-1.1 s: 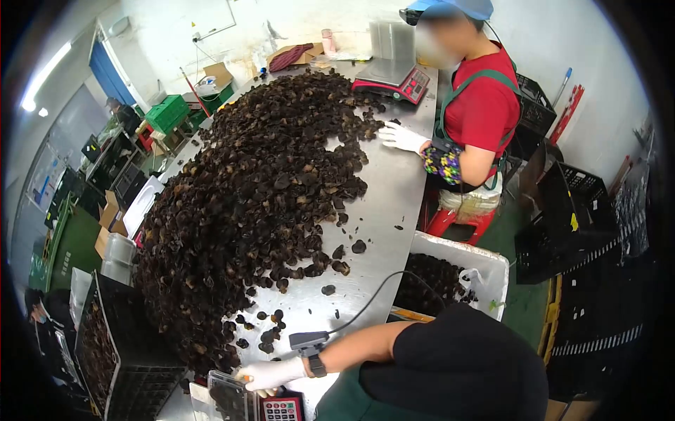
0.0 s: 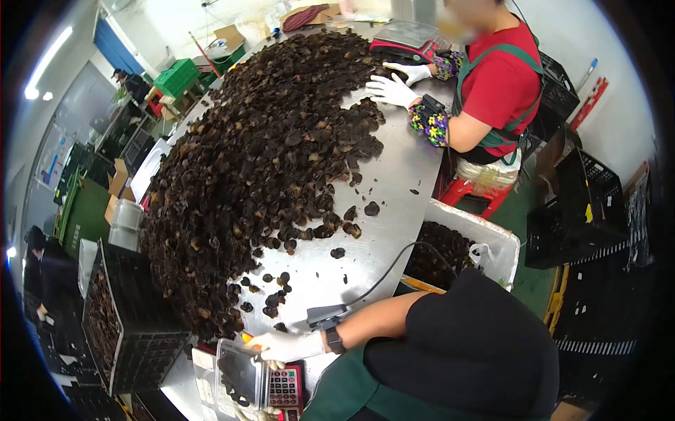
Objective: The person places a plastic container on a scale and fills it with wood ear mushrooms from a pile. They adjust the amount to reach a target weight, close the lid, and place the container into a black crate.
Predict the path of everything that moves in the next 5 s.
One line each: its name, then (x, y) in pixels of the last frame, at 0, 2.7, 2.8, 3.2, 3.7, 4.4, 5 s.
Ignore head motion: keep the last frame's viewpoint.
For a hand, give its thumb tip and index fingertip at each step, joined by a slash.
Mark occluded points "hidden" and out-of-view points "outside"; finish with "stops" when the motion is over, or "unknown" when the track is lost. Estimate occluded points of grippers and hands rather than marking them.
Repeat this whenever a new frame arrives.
clear plastic clamshell container: hidden outside (166, 405) (224, 384) (224, 388) (217, 388) (224, 382)
handful of wood ear mushrooms: hidden hidden hidden hidden (306, 213) (207, 374) (229, 385)
left hand: (264, 387)/(251, 378) outside (236, 420)/(220, 414) (258, 402)/(238, 393) (235, 418)/(224, 414) (247, 409)/(215, 410) (244, 406)/(227, 399)
right hand: (265, 354)/(246, 348) (354, 235)/(348, 201) (332, 237)/(323, 200) (297, 228)/(290, 212) (288, 201)/(282, 206) (203, 380)/(198, 376) (267, 246)/(252, 223)

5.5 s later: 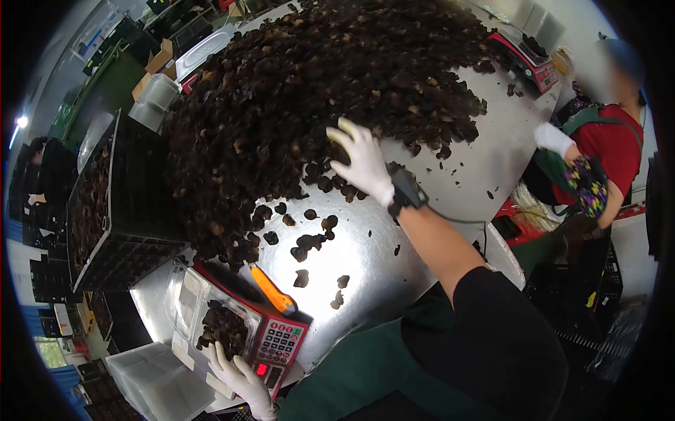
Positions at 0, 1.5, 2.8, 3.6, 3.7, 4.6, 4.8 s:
wood ear mushroom piece: hidden hidden hidden (410, 193) (458, 210) hidden hidden
left hand: (234, 357)/(216, 345) (232, 361)/(207, 350) (334, 300)/(328, 286) (350, 300)/(332, 272) (350, 302)/(335, 275) (348, 299)/(345, 279) (347, 304)/(343, 279)
right hand: (335, 165)/(331, 133) (334, 179)/(326, 172) (315, 208)/(306, 204) (418, 187)/(410, 192) (462, 203)/(455, 209) (335, 250)/(331, 238) (325, 224)/(328, 218)

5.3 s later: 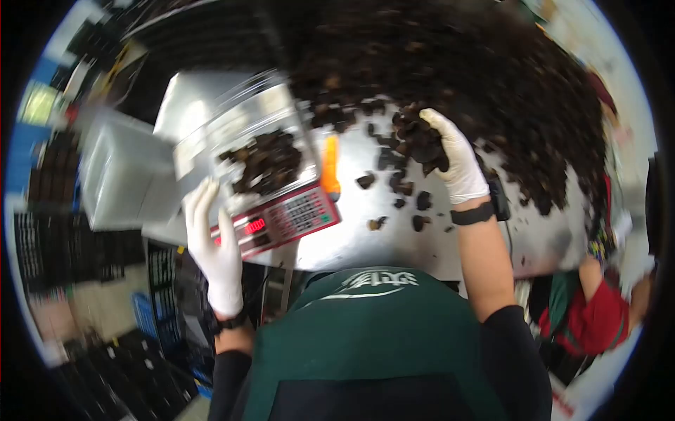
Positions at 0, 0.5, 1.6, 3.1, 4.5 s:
handful of wood ear mushrooms: (421, 140) (249, 169) (260, 167) (262, 160) (262, 160)
left hand: (221, 212)/(217, 185) (253, 191)/(221, 156) (235, 162)/(241, 151) (218, 120)/(200, 106) (199, 150)/(191, 121)
right hand: (424, 111)/(410, 113) (260, 180)/(229, 147) (262, 149)/(258, 140) (454, 212)/(451, 198) (300, 145)/(295, 133)

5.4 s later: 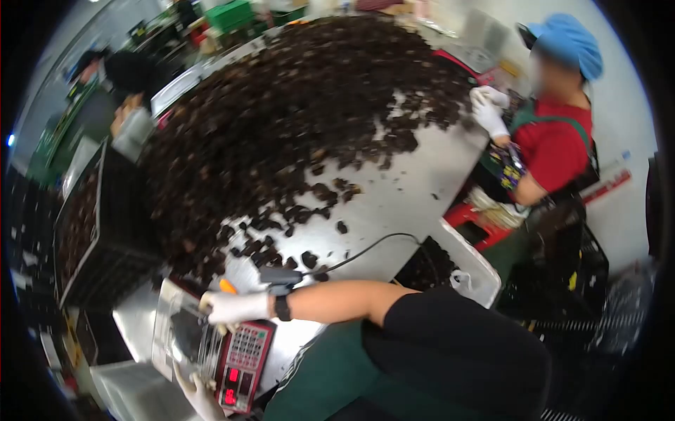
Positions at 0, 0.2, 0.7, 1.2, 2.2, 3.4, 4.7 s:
clear plastic clamshell container: (190, 333) (187, 334) (227, 396) outside hidden hidden hidden
handful of wood ear mushrooms: (188, 334) (187, 332) (223, 398) outside hidden hidden hidden
left hand: (194, 373)/(179, 361) (202, 375)/(177, 362) outside/(239, 418) outside (153, 382)/(132, 377) (183, 377)/(177, 368) (303, 320)/(303, 312)
right hand: (212, 321)/(204, 313) (212, 321)/(208, 312) (233, 375)/(225, 362) (256, 294)/(248, 286) (379, 235)/(374, 231) (408, 212)/(407, 197) (318, 130)/(328, 97)

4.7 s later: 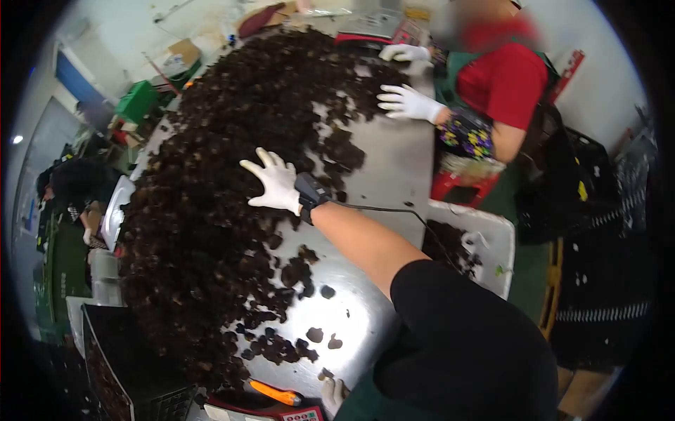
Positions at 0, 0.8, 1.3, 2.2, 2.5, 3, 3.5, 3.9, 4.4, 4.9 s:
handful of wood ear mushrooms: hidden (261, 238) (258, 312) outside outside stops
left hand: (340, 384)/(336, 379) (350, 391)/(345, 384) outside outside outside outside outside outside (342, 407)/(309, 399) (333, 420)/(314, 414)
right hand: (253, 205)/(243, 165) (252, 257)/(248, 246) (228, 318)/(221, 330) outside outside outside (304, 310)/(297, 313) (288, 387)/(276, 393) (344, 365)/(341, 369) (306, 265)/(292, 259)

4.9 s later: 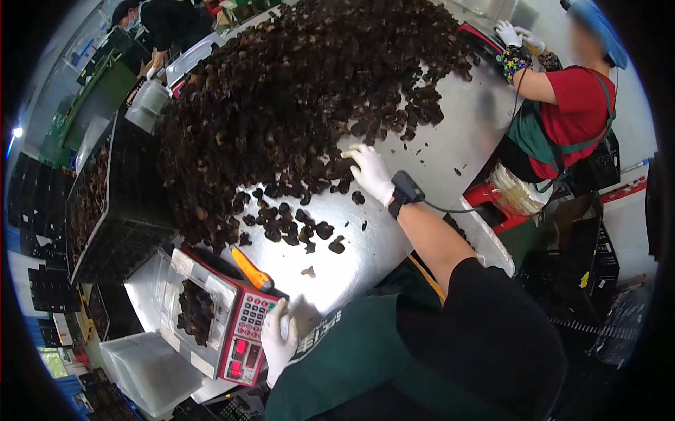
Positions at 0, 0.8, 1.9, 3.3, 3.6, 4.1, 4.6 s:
small bunch of wood ear mushrooms: hidden hidden hidden (278, 236) (266, 260) (211, 313) (227, 297)
left hand: (292, 320)/(281, 301) (292, 316)/(286, 301) (230, 372)/(220, 359) (152, 314)/(146, 313) (148, 303)/(140, 303) (162, 311)/(145, 309) (197, 334)/(163, 316)
right hand: (355, 167)/(347, 154) (338, 195)/(337, 173) (174, 319)/(172, 307) (257, 219)/(252, 235) (249, 251)/(252, 263) (209, 323)/(202, 315) (220, 303)/(209, 297)

